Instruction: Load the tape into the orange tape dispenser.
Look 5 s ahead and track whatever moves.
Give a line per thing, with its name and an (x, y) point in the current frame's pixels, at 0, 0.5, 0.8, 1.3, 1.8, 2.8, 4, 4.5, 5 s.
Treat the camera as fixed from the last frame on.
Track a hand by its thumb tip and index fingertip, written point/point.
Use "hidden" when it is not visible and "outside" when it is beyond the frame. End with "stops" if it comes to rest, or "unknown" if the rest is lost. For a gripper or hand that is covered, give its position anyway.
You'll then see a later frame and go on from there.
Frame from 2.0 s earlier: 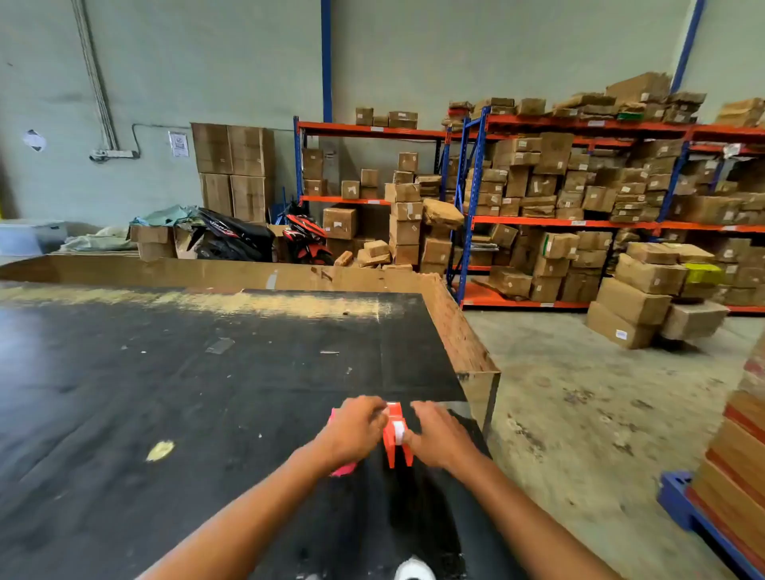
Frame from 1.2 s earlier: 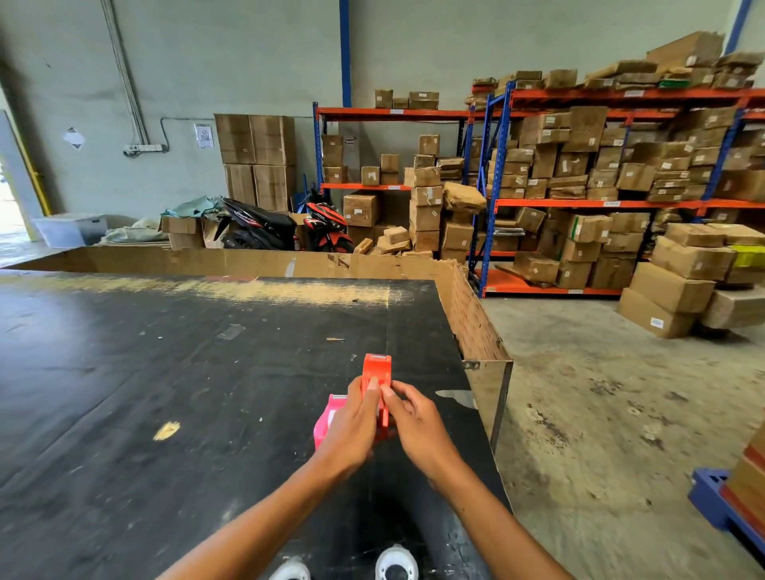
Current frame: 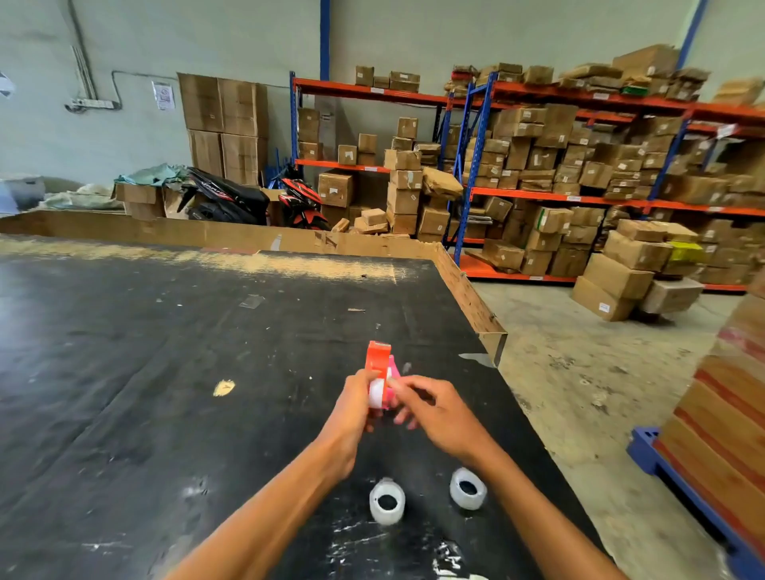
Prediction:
orange tape dispenser body: (378, 371) (434, 442) (421, 435) (420, 405) (387, 395) (395, 393) (363, 375) (368, 381) (412, 387)
orange dispenser side plate: (449, 381) (444, 399) (444, 399) (444, 399) (451, 398) (416, 393) (375, 385) (377, 388) (423, 395)
empty white tape core: (378, 392) (534, 509) stops
clear tape roll: (467, 488) (467, 488) (463, 482) (441, 417) (400, 403) (407, 405) (358, 389) (364, 391) (411, 398)
left hand: (380, 375)/(396, 395) (438, 411)/(451, 441) (430, 422)/(434, 430) (425, 400)/(435, 411) (400, 384)/(407, 400) (402, 387)/(409, 393) (356, 363)/(372, 367) (361, 364)/(376, 370) (410, 371)/(422, 374)
right hand: (393, 384)/(385, 394) (512, 509)/(523, 490) (448, 491)/(462, 458) (447, 434)/(452, 378) (439, 361)/(437, 368) (419, 395)/(410, 375) (370, 374)/(371, 359) (356, 400)/(359, 371) (417, 342)/(420, 344)

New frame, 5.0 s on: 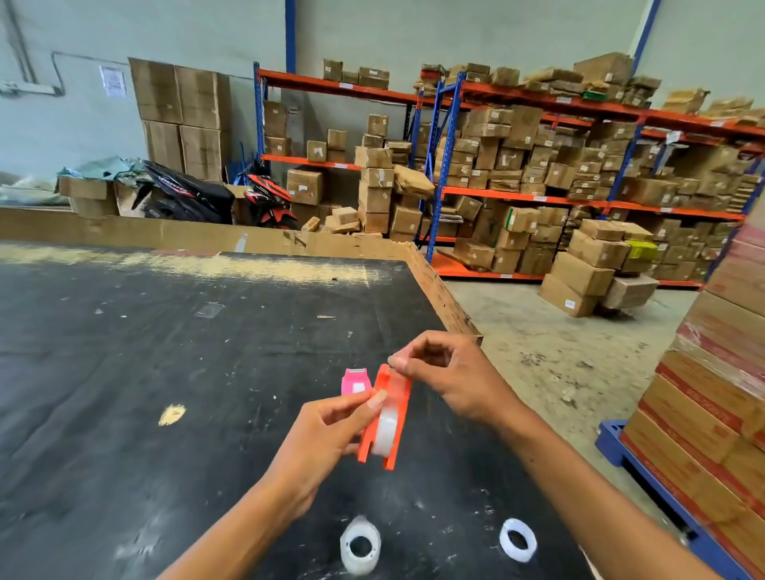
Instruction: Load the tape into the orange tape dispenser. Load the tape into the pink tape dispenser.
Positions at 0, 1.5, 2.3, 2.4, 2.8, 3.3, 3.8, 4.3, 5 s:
orange tape dispenser body: (386, 413) (421, 386) (410, 391) stops
orange dispenser side plate: (399, 422) (429, 392) hidden hidden hidden (424, 404) stops
clear tape roll: (385, 431) (420, 390) stops
clear tape roll: (360, 547) (360, 547) (360, 547) (360, 547) (360, 547) (360, 547) (360, 541) (347, 470) (397, 429)
empty white tape core: (357, 389) (357, 389) (361, 377) (374, 372) (364, 417) (430, 487) (451, 536) stops
small clear plastic spindle: hidden hidden hidden hidden (353, 420) (373, 461) (332, 480) (335, 473) hidden
left hand: (384, 397)/(398, 398) (420, 386)/(430, 393) (372, 423)/(354, 404) (363, 422)/(354, 388) (358, 408)/(376, 425) (375, 453)/(384, 450) (330, 479)/(336, 470) (337, 473)/(350, 464) (391, 432)/(416, 437)
right hand: (391, 361)/(394, 363) (431, 390)/(417, 395) (360, 383)/(361, 375) (365, 383)/(365, 366) (352, 427)/(352, 411) (422, 496)/(416, 459) (329, 549)/(363, 520) (344, 485)/(361, 423) (398, 447)/(394, 425)

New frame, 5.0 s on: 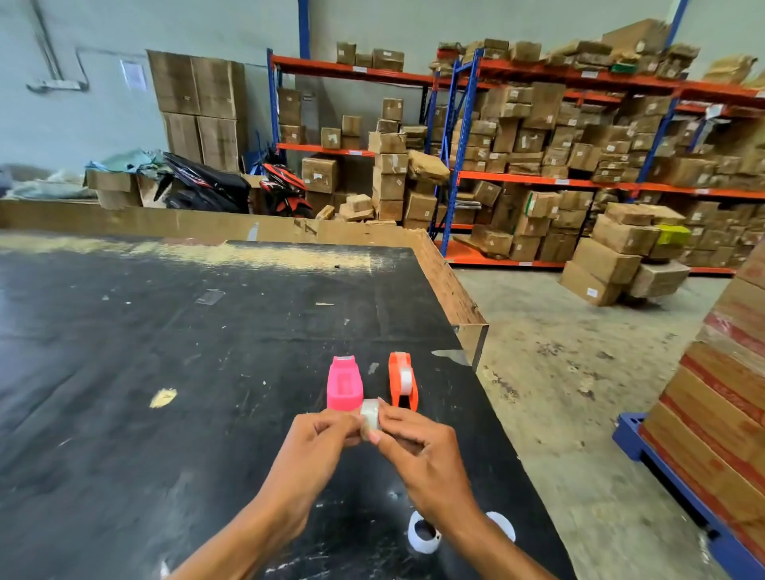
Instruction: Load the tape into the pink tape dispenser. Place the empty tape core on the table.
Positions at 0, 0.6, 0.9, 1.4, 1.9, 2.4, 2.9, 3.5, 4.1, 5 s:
clear tape roll: (369, 417) (372, 399) (367, 393) (356, 369) (346, 382) (346, 386) (346, 378) stops
left hand: (363, 420)/(387, 426) (378, 406)/(382, 386) (380, 403)/(379, 377) (364, 391)/(342, 354) (352, 396)/(346, 371) (350, 394)/(343, 372) (353, 399)/(338, 371) (350, 403)/(337, 373) (356, 400)/(336, 356) (440, 561)/(441, 508)
right hand: (369, 435)/(364, 413) (382, 388)/(377, 392) (370, 383)/(364, 375) (347, 357)/(354, 359) (337, 375)/(343, 377) (332, 377)/(342, 373) (337, 353)/(350, 350) (334, 362)/(343, 362) (341, 339)/(364, 353) (484, 564)/(482, 526)

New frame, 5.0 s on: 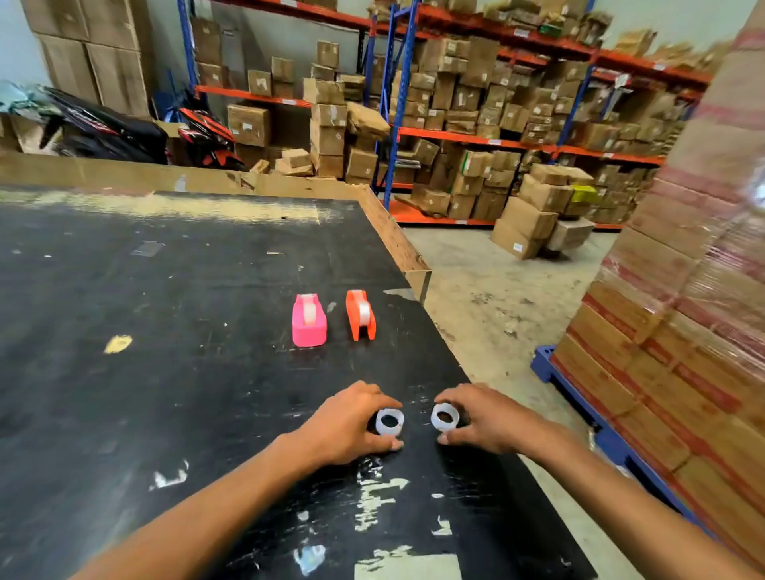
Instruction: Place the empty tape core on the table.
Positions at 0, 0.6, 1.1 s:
empty white tape core: (445, 416) (266, 364) (263, 337)
empty white tape core: (388, 421) (205, 368) (231, 342)
left hand: (403, 440)/(401, 405) (212, 370)/(207, 365) (237, 343)/(233, 326)
right hand: (437, 437)/(435, 413) (263, 369)/(268, 357) (260, 334)/(268, 325)

